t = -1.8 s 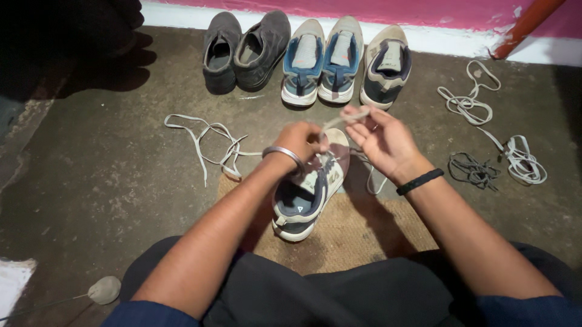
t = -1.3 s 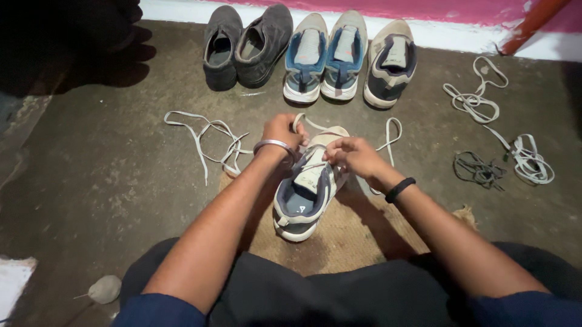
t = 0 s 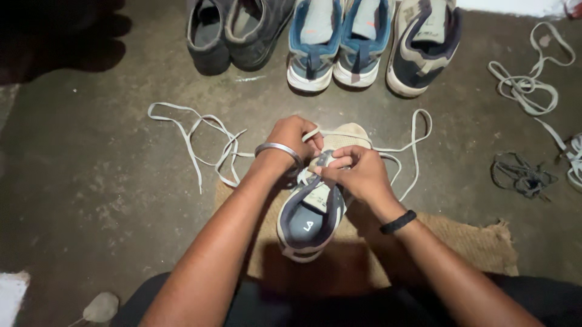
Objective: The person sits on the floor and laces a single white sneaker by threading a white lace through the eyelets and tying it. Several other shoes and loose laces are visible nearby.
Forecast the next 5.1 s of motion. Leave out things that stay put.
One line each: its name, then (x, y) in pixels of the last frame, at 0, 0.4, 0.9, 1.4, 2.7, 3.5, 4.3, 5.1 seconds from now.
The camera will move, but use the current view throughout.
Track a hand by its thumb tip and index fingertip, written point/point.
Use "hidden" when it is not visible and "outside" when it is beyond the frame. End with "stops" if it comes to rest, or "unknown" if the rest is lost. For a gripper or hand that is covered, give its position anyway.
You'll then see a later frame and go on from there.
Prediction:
white shoelace: (316, 150) (320, 147) (324, 149) (323, 148) (321, 155) (322, 157) (323, 155) (330, 162)
left hand: (313, 150)/(318, 145) (312, 138)/(321, 132) (324, 142)/(328, 141) (321, 138)/(328, 131) (319, 167)/(315, 147) (316, 163)/(306, 149) (325, 164)/(314, 152) (321, 161)/(313, 150)
right hand: (320, 172)/(334, 160) (315, 175)/(331, 165) (321, 174)/(326, 155) (315, 174)/(326, 147) (323, 175)/(325, 156) (320, 170)/(322, 160) (336, 165)/(335, 159) (377, 185)/(362, 183)

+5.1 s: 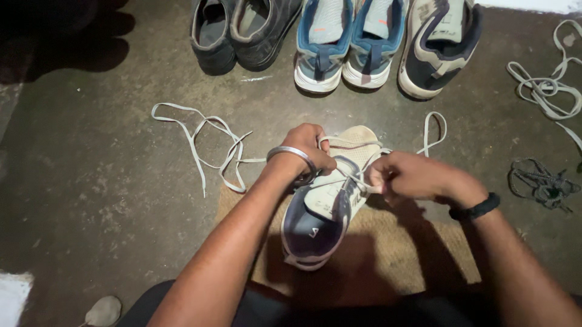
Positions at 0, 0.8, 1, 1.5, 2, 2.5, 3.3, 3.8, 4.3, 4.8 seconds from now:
right hand: (388, 193)/(372, 190) (361, 177)/(360, 174) (387, 202)/(383, 203) (341, 175)/(350, 172) (368, 187)/(373, 183) (349, 171)/(349, 167) (340, 174)/(349, 168) (372, 178)/(368, 176) (347, 171)/(345, 167) (352, 172)/(354, 170)

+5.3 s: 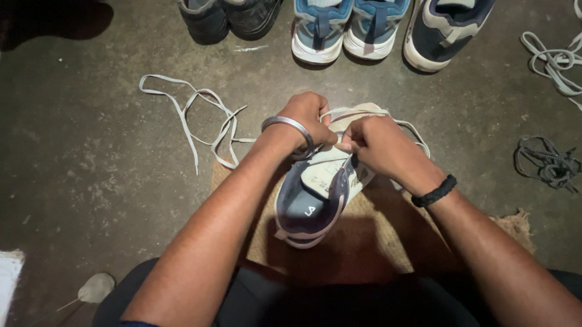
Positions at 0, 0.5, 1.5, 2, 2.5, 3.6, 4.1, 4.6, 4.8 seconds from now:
right hand: (351, 146)/(353, 144) (375, 155)/(366, 153) (382, 161)/(375, 159) (342, 151)/(349, 147) (381, 168)/(380, 172) (387, 172)/(385, 170) (343, 154)/(352, 147) (374, 156)/(366, 155) (380, 159)/(378, 158)

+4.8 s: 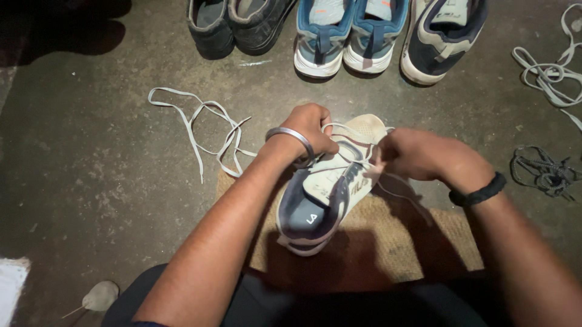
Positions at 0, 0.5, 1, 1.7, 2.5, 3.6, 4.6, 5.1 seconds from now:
right hand: (382, 168)/(381, 168) (343, 163)/(355, 151) (348, 157)/(354, 142) (355, 158)/(364, 148) (377, 162)/(375, 156) (386, 173)/(388, 174) (367, 163)/(362, 160) (380, 173)/(374, 164)

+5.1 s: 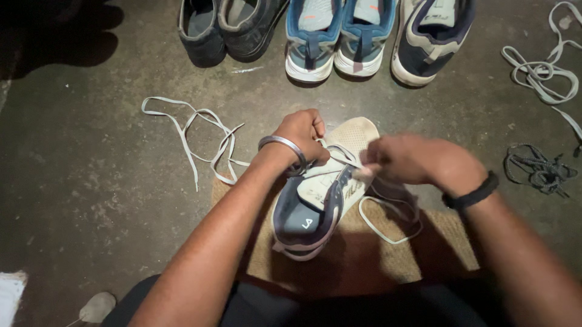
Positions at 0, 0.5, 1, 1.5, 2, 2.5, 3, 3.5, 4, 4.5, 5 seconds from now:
white shoelace: (336, 160) (337, 164) (340, 162) (340, 161) (337, 160) (333, 157) (345, 163) (349, 207) (346, 217) (334, 219) (319, 195)
left hand: (326, 158)/(319, 136) (328, 161)/(322, 137) (329, 159)/(321, 138) (323, 156)/(319, 143) (326, 155)/(323, 147) (313, 148)/(308, 142) (357, 167)/(357, 141) (350, 215)/(350, 184) (348, 216)/(340, 216) (338, 223)/(328, 200) (297, 190)/(294, 183)
right hand: (373, 177)/(366, 168) (347, 172)/(366, 176) (387, 183)/(374, 185) (393, 192)/(392, 199) (374, 185)/(367, 191) (350, 182)/(356, 176) (354, 173)/(353, 175) (362, 212)/(361, 216) (353, 228)/(364, 232) (346, 236)/(344, 232) (364, 213)/(370, 218)

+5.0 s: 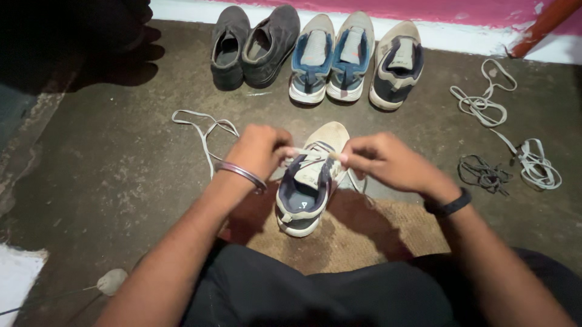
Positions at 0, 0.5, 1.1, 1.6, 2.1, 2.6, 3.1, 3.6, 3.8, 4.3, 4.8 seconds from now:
white shoelace: (309, 154) (315, 169) (316, 164) (305, 153) (308, 162) (318, 174) (316, 172) (318, 165) (311, 158) (317, 158) (319, 153)
left hand: (294, 153)/(291, 151) (322, 179)/(322, 165) (328, 172)/(325, 156) (286, 156)/(275, 145) (294, 170)/(288, 163) (324, 185)/(324, 172) (319, 185)/(313, 164) (324, 165)/(321, 162) (315, 155)/(313, 153) (322, 151)/(323, 146) (316, 146)/(319, 145)
right hand: (339, 160)/(344, 170) (322, 179)/(325, 179) (326, 168)/(330, 172) (342, 158)/(345, 163) (337, 174)/(343, 178) (325, 186)/(327, 186) (331, 181)/(330, 181) (334, 167)/(331, 171) (335, 156)/(333, 161) (318, 173)/(335, 164) (329, 162)/(325, 159)

